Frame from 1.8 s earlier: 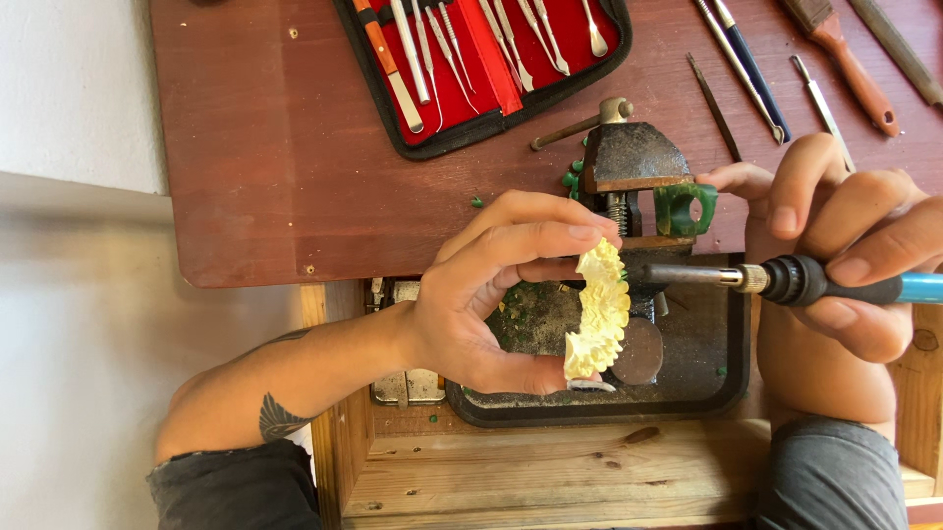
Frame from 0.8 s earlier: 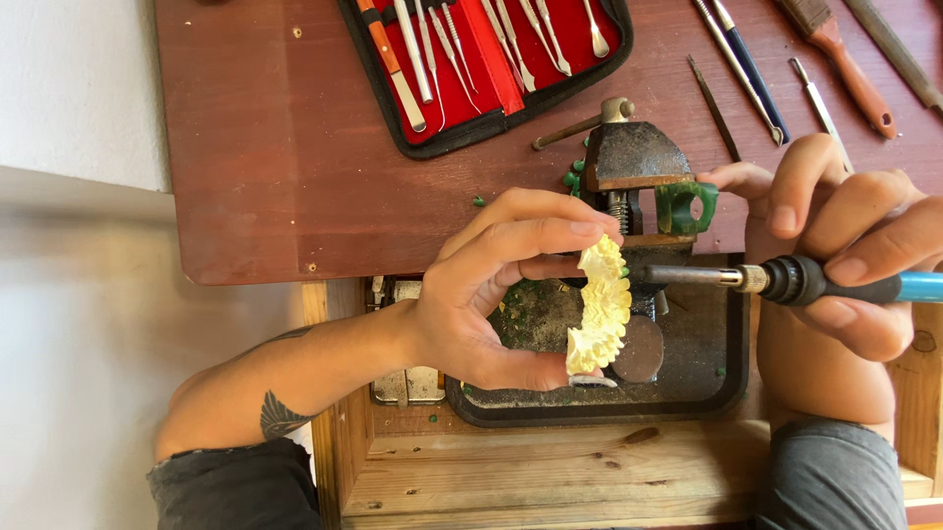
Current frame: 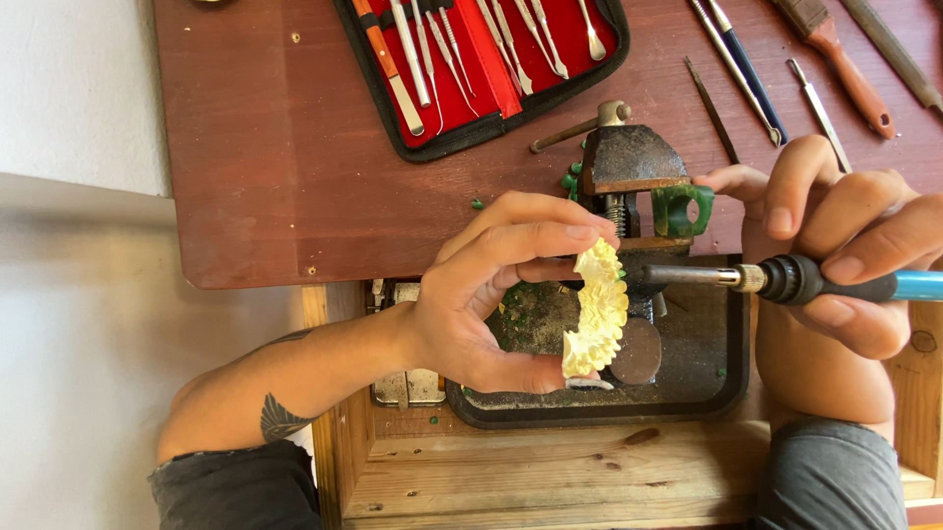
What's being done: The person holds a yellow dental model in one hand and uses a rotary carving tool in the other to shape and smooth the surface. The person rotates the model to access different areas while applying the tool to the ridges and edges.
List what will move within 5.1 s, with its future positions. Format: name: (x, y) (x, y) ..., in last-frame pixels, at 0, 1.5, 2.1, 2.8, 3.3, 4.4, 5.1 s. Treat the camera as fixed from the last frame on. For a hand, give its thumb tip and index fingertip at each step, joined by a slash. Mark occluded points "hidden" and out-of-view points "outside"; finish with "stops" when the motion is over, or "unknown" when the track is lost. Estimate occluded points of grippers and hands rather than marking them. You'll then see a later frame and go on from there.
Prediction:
yellow dental model: (603, 309) (597, 296) (605, 291) (593, 281) (580, 277) (569, 261) (572, 260)
blue-handled carving tool: (787, 278) (861, 190) (853, 201) (851, 200) (850, 200) (763, 315) (757, 314)
left hand: (567, 377)/(583, 238) (544, 353)/(563, 207) (535, 327)/(560, 236) (554, 326)/(544, 212) (538, 313)/(507, 171) (523, 298)/(570, 163) (527, 305)/(580, 172)
right hand: (822, 304)/(848, 281) (903, 207)/(914, 170) (901, 208)/(904, 178) (900, 208)/(899, 175) (896, 209)/(899, 175) (797, 353)/(819, 323) (789, 352)/(812, 327)

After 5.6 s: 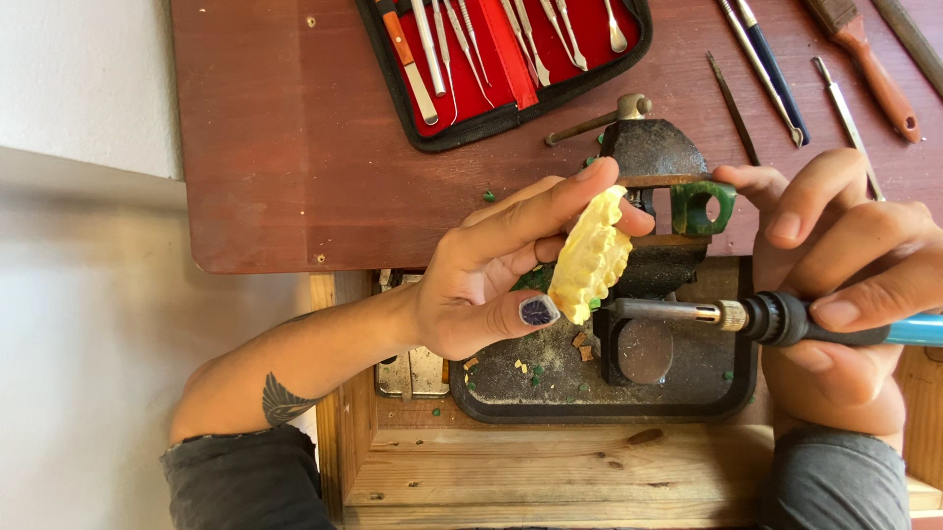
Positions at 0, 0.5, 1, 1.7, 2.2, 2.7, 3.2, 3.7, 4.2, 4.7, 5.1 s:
blue-handled carving tool: (772, 318) (770, 319) (770, 318) (771, 317) (771, 316) (773, 313) (833, 303) (900, 203) (881, 204) stops
left hand: (542, 302)/(601, 171) (541, 301)/(601, 171) (540, 306)/(602, 171) (540, 304)/(603, 173) (542, 304)/(602, 173) (542, 304)/(603, 172) (534, 307)/(582, 166) (545, 302)/(548, 174) stops
right hand: (810, 365)/(835, 331) (799, 360)/(835, 329) (801, 359)/(833, 331) (801, 358)/(828, 327) (802, 354)/(833, 325) (801, 344)/(840, 325) (857, 336)/(897, 305) outside (926, 211)/(940, 179) stops

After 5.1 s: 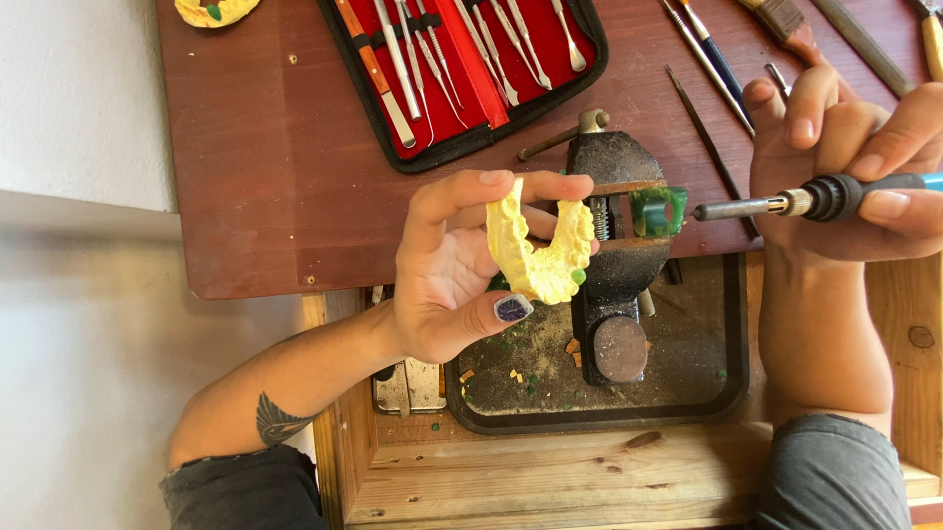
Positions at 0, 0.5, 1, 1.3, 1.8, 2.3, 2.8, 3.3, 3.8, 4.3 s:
yellow dental model: (548, 269) (542, 265) stops
blue-handled carving tool: (830, 197) (806, 281) (757, 289) (746, 293) (737, 292) (737, 291) stops
left hand: (513, 304)/(505, 190) (509, 301)/(499, 181) (499, 276)/(504, 155) (496, 276)/(511, 146) (497, 286)/(510, 152) stops
right hand: (871, 200)/(877, 173) (831, 309)/(860, 275) (783, 322)/(817, 293) (774, 323)/(804, 298) (759, 322)/(793, 299) (765, 321)/(798, 299) (766, 321)/(799, 295) (764, 318)/(797, 297) (771, 318)/(801, 296) (772, 313)/(802, 296)

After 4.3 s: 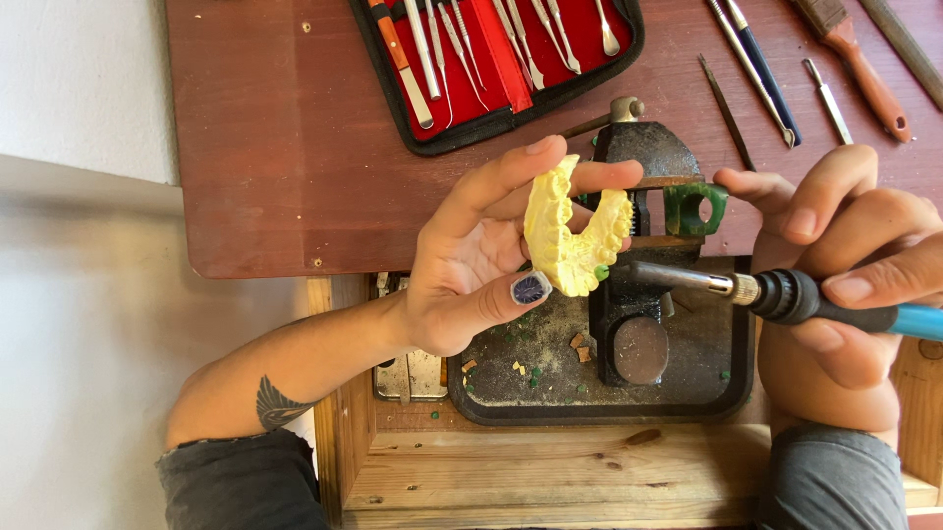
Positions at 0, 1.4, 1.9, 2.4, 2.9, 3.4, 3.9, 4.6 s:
yellow dental model: (575, 256) (575, 258) (606, 291) (605, 286) (611, 288) (610, 294) stops
blue-handled carving tool: (782, 294) (802, 296) (904, 214) (877, 205) (870, 203) (869, 202) (875, 205) (875, 243)
left hand: (531, 286)/(551, 147) (534, 288)/(547, 152) (559, 325)/(554, 263) (560, 314)/(544, 255) (566, 321)/(550, 257) (563, 338)/(558, 221) (557, 352)/(563, 228) (558, 350)/(560, 223)
right hand: (812, 323)/(848, 307) (829, 324)/(870, 302) outside (930, 205)/(934, 178) (924, 206)/(923, 176) (917, 205)/(922, 178) (926, 204)/(926, 177) (922, 253)/(928, 226)

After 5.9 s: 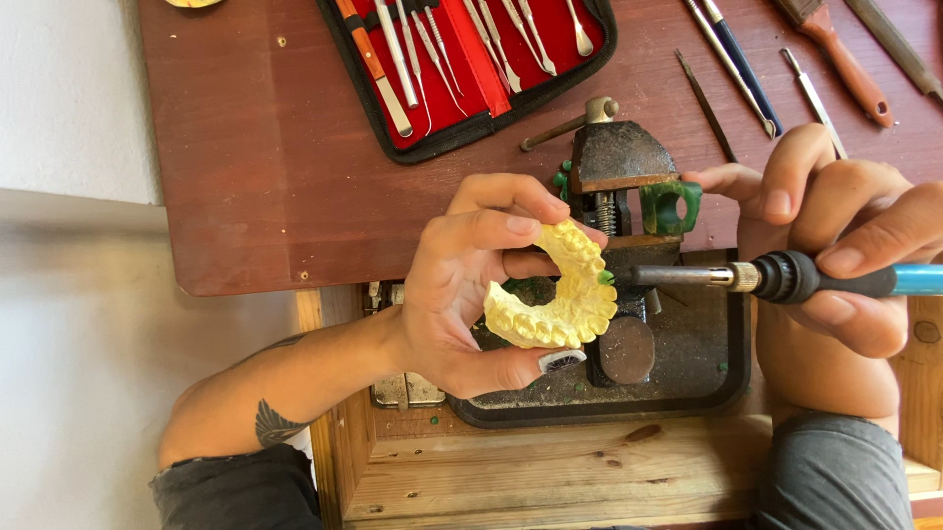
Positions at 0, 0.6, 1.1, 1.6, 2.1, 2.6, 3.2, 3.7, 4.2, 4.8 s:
left hand: (532, 362)/(527, 232) (530, 365)/(525, 232) (533, 364)/(528, 232) (535, 360)/(527, 232) (534, 360)/(530, 234) (530, 366)/(530, 234) (532, 364)/(527, 232) (530, 364)/(530, 232) (530, 365)/(525, 232) (530, 359)/(536, 259)
right hand: (818, 301)/(844, 274) (830, 303)/(848, 272) (838, 297)/(848, 267) (828, 294)/(842, 266) (826, 289)/(839, 262) (836, 292)/(846, 264) (826, 294)/(844, 266) stops

